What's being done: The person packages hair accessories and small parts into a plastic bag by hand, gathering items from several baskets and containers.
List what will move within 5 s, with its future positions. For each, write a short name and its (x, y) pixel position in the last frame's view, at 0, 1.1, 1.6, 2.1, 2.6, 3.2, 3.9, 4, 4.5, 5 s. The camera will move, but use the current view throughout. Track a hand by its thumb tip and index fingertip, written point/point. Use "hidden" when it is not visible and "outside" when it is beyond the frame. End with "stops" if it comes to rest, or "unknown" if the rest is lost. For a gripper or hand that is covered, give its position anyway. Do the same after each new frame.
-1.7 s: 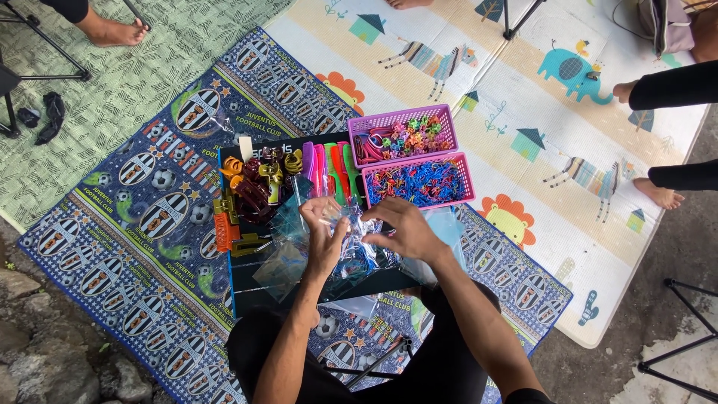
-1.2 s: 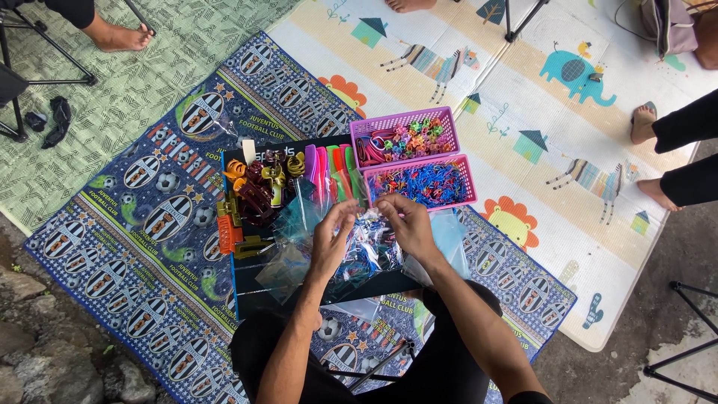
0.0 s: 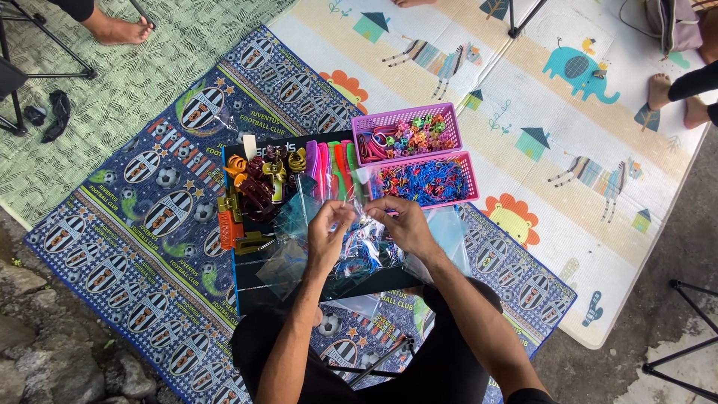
clear plastic bag: (359, 204) (364, 217) (363, 222) (362, 227) stops
left hand: (354, 212)/(350, 211) (363, 217)/(360, 214) (359, 216)/(358, 209) (362, 222)/(358, 223) (368, 228)/(360, 226) (368, 230)/(360, 226) (363, 222)/(361, 218) (362, 223)/(360, 219) (365, 225)/(360, 216) (359, 219)/(358, 218)
right hand: (368, 212)/(363, 209) (365, 227)/(364, 215) (360, 228)/(359, 221) (398, 194)/(389, 189) (395, 193)/(396, 190) (396, 183)/(392, 185) (404, 195)/(403, 182) (399, 202)/(400, 192) (390, 212)/(385, 208) (374, 224)/(379, 197)

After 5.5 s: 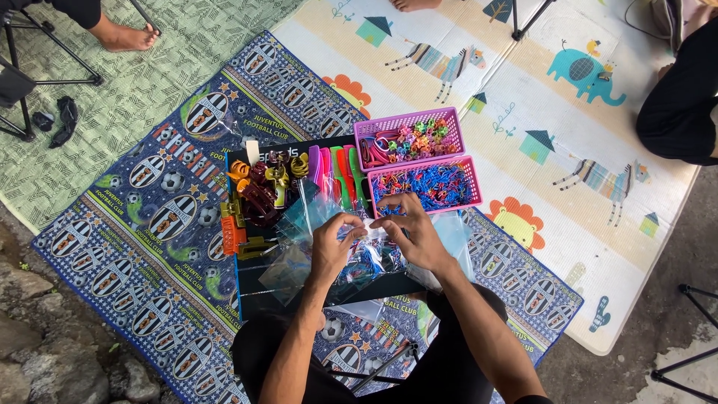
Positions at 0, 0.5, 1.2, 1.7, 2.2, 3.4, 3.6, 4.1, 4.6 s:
clear plastic bag: (366, 233) (367, 232) (366, 236) (366, 234) (367, 234) (365, 234) (360, 233) (370, 228) (385, 190)
left hand: (368, 230)/(364, 227) (377, 240)/(366, 207) (372, 246)/(368, 221) (372, 243)/(365, 219) (371, 242)/(363, 216) (370, 240)/(357, 212) (369, 240)/(355, 212) (360, 218)/(360, 215) (364, 218)/(362, 215)
right hand: (385, 222)/(374, 229) (376, 239)/(369, 219) (370, 237)/(370, 236) (398, 207)/(400, 197) (388, 199)/(384, 199) (381, 227)/(369, 220) (365, 246)/(363, 228) (394, 205)/(390, 190) (382, 208)/(377, 205)

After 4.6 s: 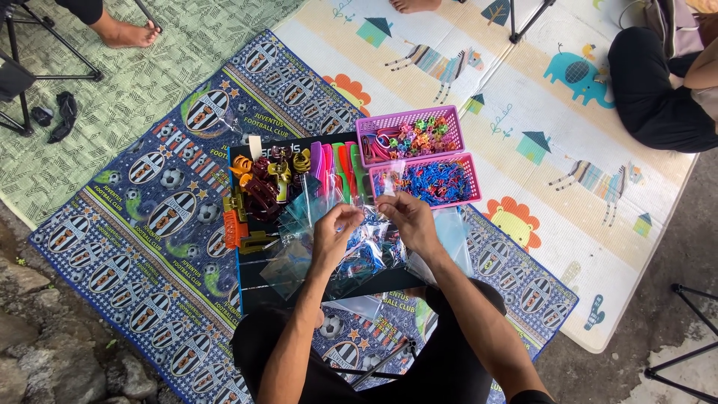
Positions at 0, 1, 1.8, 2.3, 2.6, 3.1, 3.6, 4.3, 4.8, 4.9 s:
clear plastic bag: (384, 189) (373, 188) (363, 216) (346, 220) (340, 208) (347, 229) (347, 229) hidden hidden hidden
clear plastic bag: hidden hidden hidden hidden hidden (428, 250) (429, 245) (386, 232) (384, 206) (380, 199)
left hand: (363, 216)/(361, 213) (364, 215)/(362, 216) (363, 216)/(364, 216) (330, 207)/(333, 205) (311, 210)/(314, 213) (296, 202)/(280, 188) (311, 205)/(302, 194) (380, 236)/(373, 223) (358, 219)/(356, 222) (355, 217)/(353, 221)
right hand: (380, 207)/(376, 204) (376, 213)/(377, 215) (369, 223)/(366, 219) (356, 243)/(353, 239) (366, 227)/(366, 221) (416, 217)/(420, 216) (432, 242)/(438, 230) (397, 222)/(402, 213) (397, 206)/(404, 197) (385, 213)/(390, 206)

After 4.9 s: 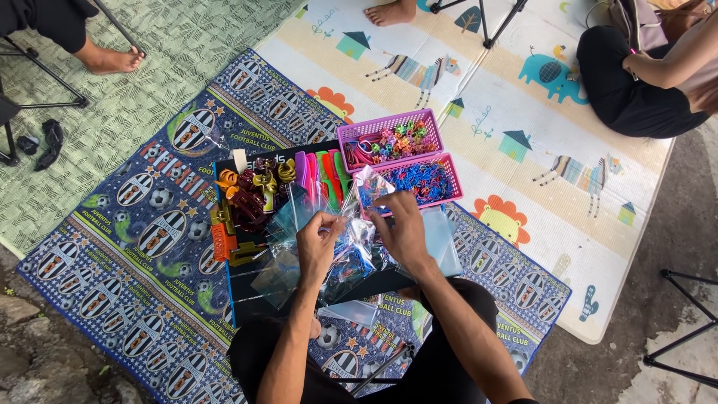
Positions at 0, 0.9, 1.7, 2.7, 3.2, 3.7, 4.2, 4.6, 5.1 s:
clear plastic bag: (363, 200) (351, 218) (351, 229) (357, 233) (351, 233) (349, 233) stops
left hand: (341, 219)/(340, 223) (348, 224)/(345, 224) (357, 232)/(353, 200) (359, 237)/(356, 213) (338, 228)/(340, 219) (347, 231)/(342, 218) (352, 236)/(337, 225) stops
right hand: (370, 213)/(374, 206) (363, 218)/(352, 224) (351, 238)/(344, 230) (348, 237)/(351, 226) (359, 227)/(354, 221) (365, 220)/(361, 218) (385, 190)/(378, 186) (378, 206)/(375, 191) (376, 193)/(375, 194)

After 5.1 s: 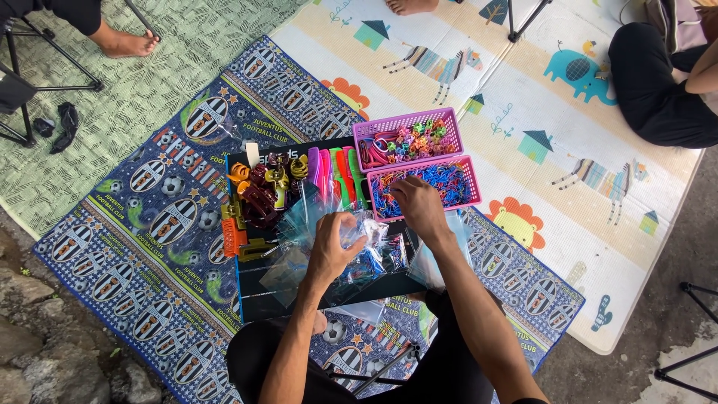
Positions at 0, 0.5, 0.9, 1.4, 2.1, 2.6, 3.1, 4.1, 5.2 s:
clear plastic bag: (357, 231) (362, 231) (360, 232) (354, 229) (342, 232) (353, 235) (367, 240) stops
left hand: (367, 239)/(353, 223) (369, 237)/(357, 223) (374, 240)/(361, 222) (365, 232)/(352, 218) (353, 227)/(339, 216) (362, 236)/(348, 220) (372, 243)/(363, 229) stops
right hand: (391, 189)/(390, 191) (378, 219)/(374, 216) (371, 230)/(366, 219) (391, 204)/(384, 201) (374, 260)/(379, 258) (385, 243)/(383, 241) (397, 240)/(389, 238) (420, 191)/(419, 194) (408, 194)/(403, 194)

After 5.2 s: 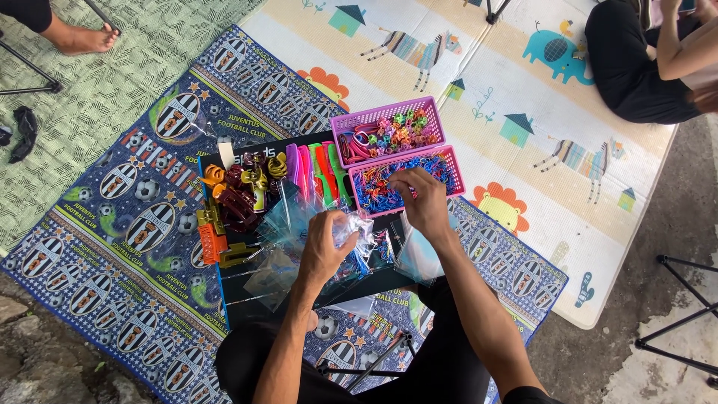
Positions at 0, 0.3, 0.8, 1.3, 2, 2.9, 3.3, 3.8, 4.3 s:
right hand: (391, 181)/(387, 182) (370, 222)/(366, 223) (371, 223)/(359, 224) (400, 200)/(391, 203) (400, 221)/(401, 222) (392, 221)/(391, 221) (404, 191)/(407, 190) (402, 182)/(401, 184) (390, 199)/(385, 200)

